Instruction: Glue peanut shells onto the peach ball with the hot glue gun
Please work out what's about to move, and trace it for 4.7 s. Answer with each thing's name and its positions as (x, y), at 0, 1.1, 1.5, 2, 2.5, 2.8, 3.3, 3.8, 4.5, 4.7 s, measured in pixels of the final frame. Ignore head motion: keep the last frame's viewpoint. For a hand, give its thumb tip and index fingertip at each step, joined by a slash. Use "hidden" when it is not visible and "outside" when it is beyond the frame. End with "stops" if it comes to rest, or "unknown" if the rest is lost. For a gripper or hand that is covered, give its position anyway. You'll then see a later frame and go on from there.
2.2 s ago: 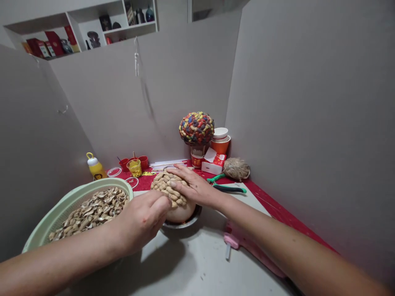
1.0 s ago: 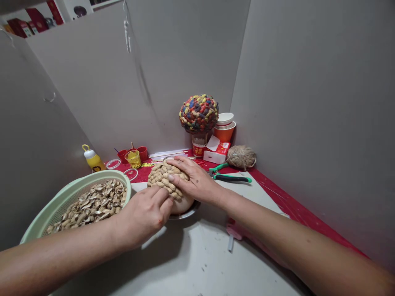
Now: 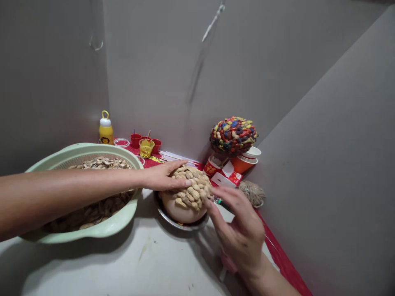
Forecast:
left hand: (192, 184)/(187, 161) (191, 188)/(190, 169) (193, 185)/(185, 161) (188, 207)/(191, 164) (188, 202)/(194, 167) (187, 201)/(192, 167) (186, 202)/(195, 169) (183, 207)/(192, 166) (183, 206)/(194, 169) (184, 206)/(195, 169)
right hand: (207, 200)/(206, 190) (191, 211)/(186, 206) (207, 214)/(202, 202) (198, 208)/(209, 174) (196, 205)/(203, 175) (194, 204)/(202, 175) (195, 206)/(202, 176) (193, 207)/(202, 177) (191, 206)/(201, 176) (191, 205)/(201, 176)

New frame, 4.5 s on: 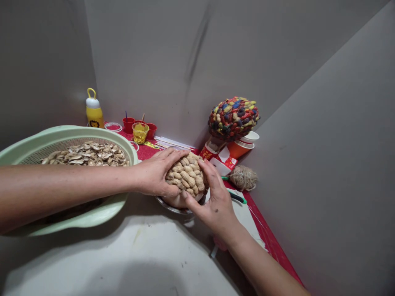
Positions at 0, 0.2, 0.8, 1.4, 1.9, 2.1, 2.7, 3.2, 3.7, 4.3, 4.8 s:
peach ball covered with peanut shells: (184, 180) (184, 180) (185, 180) (185, 180) (183, 181) (184, 180) (177, 184) (177, 184) (177, 184) (179, 182) (176, 179)
pink hot glue gun: (221, 244) (221, 244) (221, 244) (221, 244) (221, 244) (221, 244) (232, 251) (237, 261) outside (256, 206) (262, 211)
left hand: (177, 193)/(190, 154) (178, 192)/(190, 154) (177, 188)/(190, 155) (176, 187)/(191, 156) (178, 188)/(190, 153) (182, 184)/(191, 149) unknown
right hand: (185, 192)/(197, 161) (185, 191)/(197, 161) (185, 191)/(197, 162) (185, 191)/(197, 162) (187, 191)/(199, 161) (199, 193)/(212, 162) (233, 258)/(227, 236) (238, 261)/(234, 232) (283, 254)/(262, 233) (225, 188)/(217, 176) (231, 198)/(219, 180)

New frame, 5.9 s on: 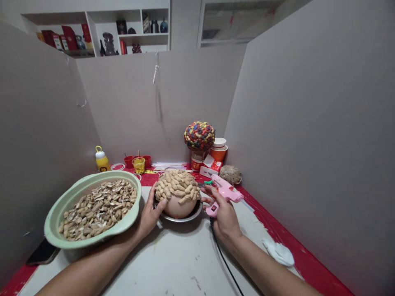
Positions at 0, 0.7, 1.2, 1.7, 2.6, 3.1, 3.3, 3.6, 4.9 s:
pink hot glue gun: (225, 191) (240, 187) (223, 172) (241, 194) hidden hidden hidden (238, 213) (221, 242)
peanut shell: hidden hidden hidden hidden hidden hidden (129, 182) (164, 210) (178, 221)
left hand: (164, 198)/(157, 182) (161, 199)/(156, 183) (161, 199)/(156, 183) (162, 201)/(155, 186) (124, 185)/(123, 182) (123, 193)/(125, 187) (130, 184)/(133, 183) (165, 215)/(167, 209) (179, 223)/(176, 218)
right hand: (210, 188)/(207, 186) (224, 184)/(218, 183) (217, 170)/(222, 157) (225, 188)/(228, 192) unknown

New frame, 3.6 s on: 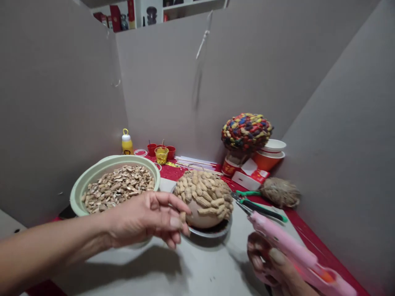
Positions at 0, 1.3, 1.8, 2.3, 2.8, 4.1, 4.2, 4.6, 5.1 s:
pink hot glue gun: (295, 253) (258, 285) (255, 287) (253, 291) stops
peanut shell: (183, 217) (196, 230) (197, 233) (197, 233) (197, 234) (197, 236) (197, 236) (198, 235) (197, 232)
left hand: (184, 225)/(187, 215) (198, 234)/(194, 225) (200, 237)/(195, 225) (200, 240)/(194, 224) (200, 240)/(194, 222) (199, 240)/(193, 219) (199, 239)/(193, 219) (198, 238)/(192, 217) (197, 237)/(192, 215)
right hand: (262, 248)/(253, 234) (244, 295)/(239, 287) (234, 288)/(239, 286) (229, 289)/(239, 288) (228, 289)/(243, 293) (232, 280)/(245, 292) (233, 281)/(244, 292) (233, 283)/(246, 294) (232, 283)/(247, 295)

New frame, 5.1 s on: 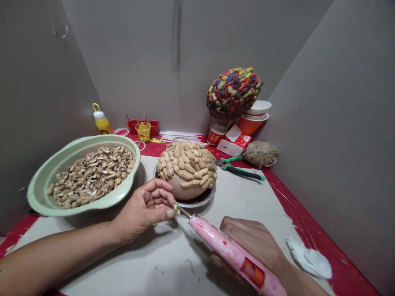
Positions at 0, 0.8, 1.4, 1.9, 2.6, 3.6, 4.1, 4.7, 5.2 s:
pink hot glue gun: (231, 252) (231, 253) (233, 253) (229, 254) (227, 253) (227, 254) (227, 252) (229, 254) (286, 218)
peanut shell: (177, 209) (175, 205) (176, 207) (176, 209) (176, 207) (175, 205) (175, 203) (175, 203) (167, 199)
left hand: (177, 214)/(171, 192) (175, 209)/(169, 188) (177, 211)/(170, 190) (181, 215)/(173, 196) (178, 212)/(171, 194) (176, 209)/(168, 190) (175, 207)/(166, 189) (175, 205)/(167, 187) (167, 203)/(156, 181)
right hand: (211, 252)/(226, 255) (209, 250)/(228, 257) (214, 255)/(227, 259) (205, 251)/(228, 258) (205, 250)/(225, 256) (205, 247)/(227, 257) (208, 247)/(226, 254) (206, 249)/(228, 257) (249, 210)/(249, 214)

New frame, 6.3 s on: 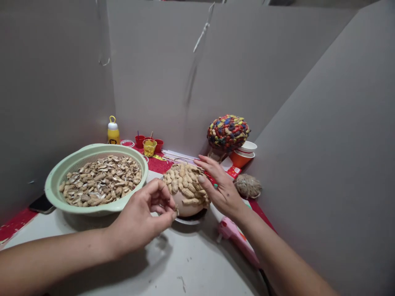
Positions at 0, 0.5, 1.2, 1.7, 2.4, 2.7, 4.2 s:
peanut shell: (177, 211) (178, 196) (177, 193) (178, 192) (179, 193) hidden hidden
left hand: (176, 212)/(171, 206) (179, 199)/(176, 192) (177, 197)/(178, 191) (177, 196)/(180, 192) (179, 195)/(180, 194) (176, 201)/(179, 203) (172, 208)/(177, 206)
right hand: (199, 177)/(193, 163) (191, 174)/(183, 168) (191, 174)/(184, 168) (191, 175)/(184, 168) stops

